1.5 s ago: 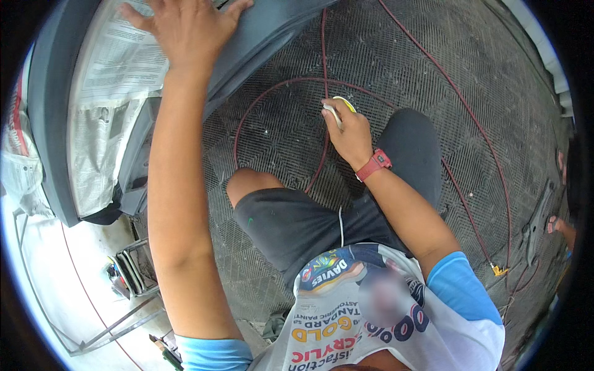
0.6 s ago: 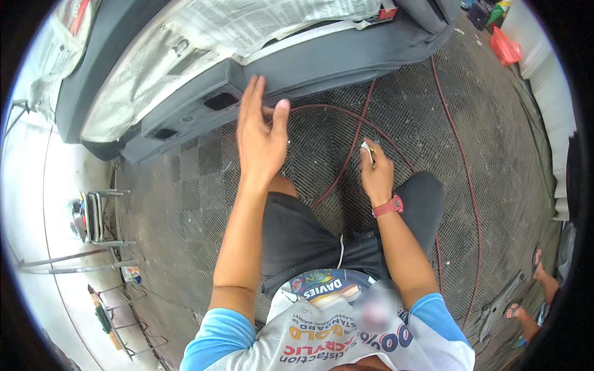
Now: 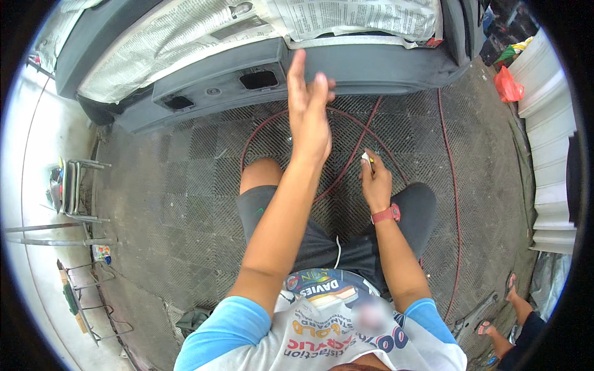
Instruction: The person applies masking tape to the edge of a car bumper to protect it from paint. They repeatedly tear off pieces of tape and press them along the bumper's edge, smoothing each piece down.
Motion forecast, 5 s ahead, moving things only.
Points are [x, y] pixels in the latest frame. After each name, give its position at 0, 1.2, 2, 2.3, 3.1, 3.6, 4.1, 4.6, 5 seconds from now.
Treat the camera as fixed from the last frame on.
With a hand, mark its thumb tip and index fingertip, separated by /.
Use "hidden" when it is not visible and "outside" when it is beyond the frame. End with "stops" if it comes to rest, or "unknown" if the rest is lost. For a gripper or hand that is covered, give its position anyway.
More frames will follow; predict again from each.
roll of masking tape with yellow core: [368, 161] [373, 86] hidden hidden hidden hidden hidden hidden hidden
left hand: [324, 80]/[307, 58] [263, 116]/[306, 94] [305, 79]/[302, 59] [304, 75]/[299, 55] [306, 71]/[299, 51] [304, 71]/[299, 53] [299, 67]/[305, 47] [298, 61]/[313, 47] [294, 65]/[313, 51]
right hand: [363, 163]/[367, 150] [314, 112]/[326, 92] [305, 44]/[307, 39] [303, 42]/[303, 36] [302, 40]/[302, 34] [302, 40]/[301, 34] [294, 41]/[299, 33] [296, 38]/[307, 33] [294, 31]/[310, 27]

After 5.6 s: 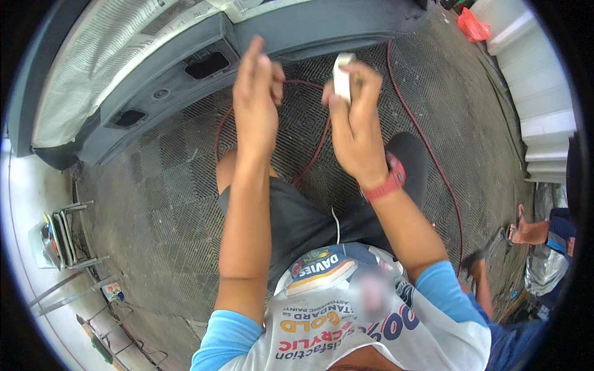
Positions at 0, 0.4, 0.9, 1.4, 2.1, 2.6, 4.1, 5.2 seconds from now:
roll of masking tape with yellow core: [345, 78] [314, 151] [346, 85] [350, 32] hidden hidden hidden [322, 167]
small piece of masking tape: hidden hidden [257, 81] [279, 63] hidden hidden hidden hidden
left hand: [268, 60]/[266, 45] [303, 146]/[299, 143] [224, 107]/[251, 86] [236, 91]/[272, 62] [251, 49]/[249, 29] [255, 44]/[248, 23] [255, 43]/[251, 18] [210, 115]/[206, 121]
right hand: [331, 97]/[338, 65] [315, 161]/[310, 134] [303, 114]/[317, 77] [287, 64]/[293, 53] [251, 14]/[252, 13] [247, 12]/[248, 12] [237, 3]/[251, 0] [318, 169]/[310, 167]

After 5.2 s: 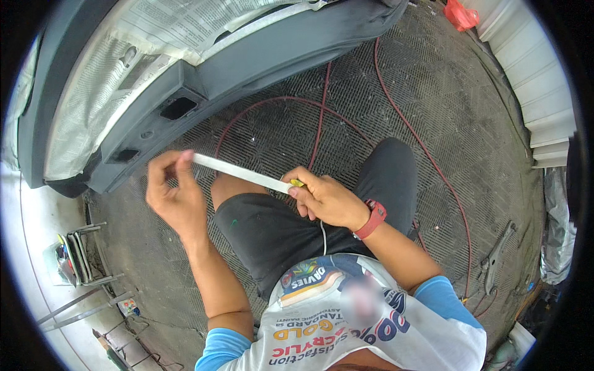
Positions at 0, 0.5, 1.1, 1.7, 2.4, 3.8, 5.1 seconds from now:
roll of masking tape with yellow core: [299, 185] [353, 145] [371, 38] [364, 9] [367, 10] [377, 14] [307, 150]
long strip of masking tape: [241, 173] [282, 174] [264, 60] [250, 25] [246, 24] [255, 24] [254, 24]
left hand: [186, 151]/[183, 156] [245, 167]/[234, 159] [208, 70]/[197, 70] [204, 53]/[193, 46] [203, 49]/[192, 44] [204, 48]/[191, 49] [214, 125]/[218, 127]
right hand: [294, 188]/[289, 186] [352, 140]/[350, 120] [318, 60]/[325, 55] [295, 10]/[312, 11] [297, 6]/[315, 9] [311, 3]/[326, 7] [290, 169]/[294, 153]

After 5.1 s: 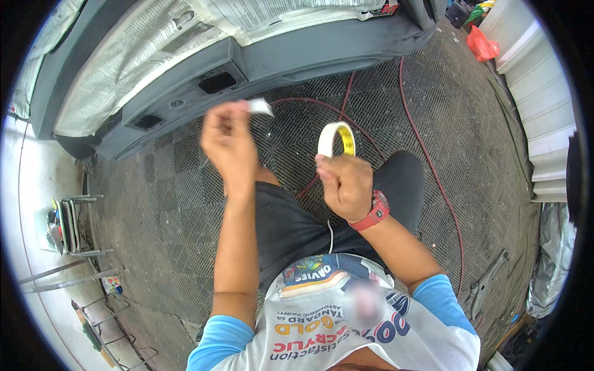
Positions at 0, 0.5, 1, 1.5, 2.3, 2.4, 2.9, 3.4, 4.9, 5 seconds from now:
roll of masking tape with yellow core: [337, 145] [351, 42] [348, 32] [343, 33] [338, 27] [343, 55] [390, 143] [383, 150] [354, 179] [358, 182]
short strip of masking tape: [260, 107] [284, 52] [263, 31] [263, 31] [267, 32] [262, 34] hidden hidden hidden hidden
medium strip of masking tape: hidden hidden hidden hidden hidden hidden hidden hidden [281, 125] [263, 109]
left hand: [251, 106]/[253, 109] [265, 61]/[257, 56] [256, 37]/[245, 35] [255, 37]/[244, 33] [247, 35]/[237, 34] [243, 36]/[235, 35] [265, 55]/[267, 40] [367, 55]/[361, 25] [234, 103]/[224, 113] [230, 102]/[221, 110]
right hand: [318, 160]/[324, 145] [283, 58]/[297, 56] [277, 30]/[288, 28] [276, 30]/[286, 27] [282, 40]/[290, 36] [288, 70]/[297, 66] [351, 152]/[357, 151] [351, 158]/[356, 157] [329, 215]/[335, 206] [335, 213]/[341, 199]

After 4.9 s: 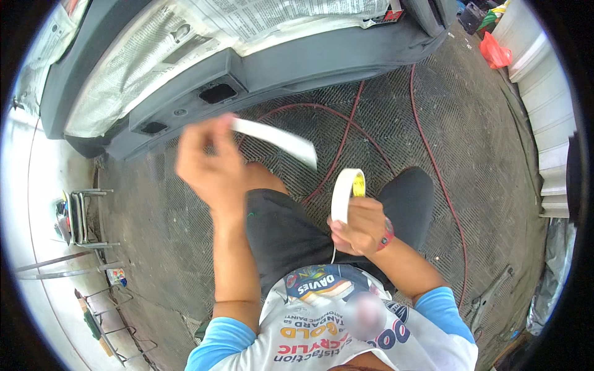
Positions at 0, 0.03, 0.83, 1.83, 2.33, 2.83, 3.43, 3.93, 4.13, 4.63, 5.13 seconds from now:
roll of masking tape with yellow core: [349, 195] [352, 199] [386, 43] [385, 37] [398, 41] [361, 36] [344, 62] [304, 179] [316, 157] [377, 68] [378, 41]
medium strip of masking tape: [277, 138] [259, 122] [292, 45] [280, 24] [286, 25] hidden hidden hidden hidden hidden hidden
short strip of masking tape: hidden hidden hidden hidden hidden hidden hidden hidden [292, 158] [294, 62] [294, 35]
left hand: [230, 116]/[221, 126] [226, 116]/[218, 123] [259, 63]/[250, 63] [253, 41]/[239, 38] [256, 36]/[240, 32] [254, 34]/[243, 31] [260, 61]/[247, 51] [294, 157]/[289, 156] [279, 138]/[273, 137] [279, 70]/[259, 50] [273, 48]/[275, 42]
right hand: [322, 229]/[326, 222] [328, 227]/[332, 216] [316, 46]/[332, 43] [307, 24]/[323, 26] [329, 21]/[346, 23] [289, 27]/[300, 25] [316, 78]/[327, 49] [306, 180]/[304, 155] [306, 175]/[306, 170] [309, 74]/[328, 64] [305, 39]/[321, 36]

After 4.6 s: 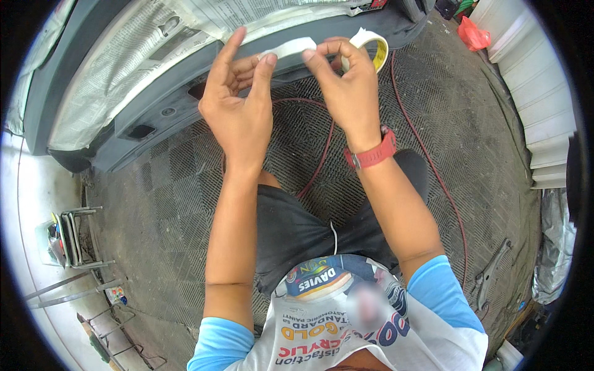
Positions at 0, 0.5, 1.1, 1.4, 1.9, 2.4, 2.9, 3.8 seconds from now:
roll of masking tape with yellow core: [368, 52] [367, 27] [364, 20] [364, 20] [362, 21] [319, 87] [324, 118] [325, 21]
short strip of masking tape: [288, 48] [284, 23] [282, 22] [282, 22] [281, 23] [270, 28] [270, 28] hidden
small piece of masking tape: hidden hidden hidden hidden hidden hidden [284, 105] [249, 34]
left hand: [273, 57]/[251, 38] [263, 37]/[266, 31] [273, 53]/[270, 31] [275, 53]/[268, 31] [278, 56]/[261, 32] [297, 92]/[291, 71] [268, 96]/[264, 96] [255, 73]/[245, 59]
right hand: [302, 60]/[319, 51] [295, 27]/[309, 24] [295, 21]/[305, 20] [295, 21]/[306, 20] [306, 26]/[307, 20] [313, 100]/[319, 70] [304, 134]/[308, 126] [260, 34]/[268, 29]

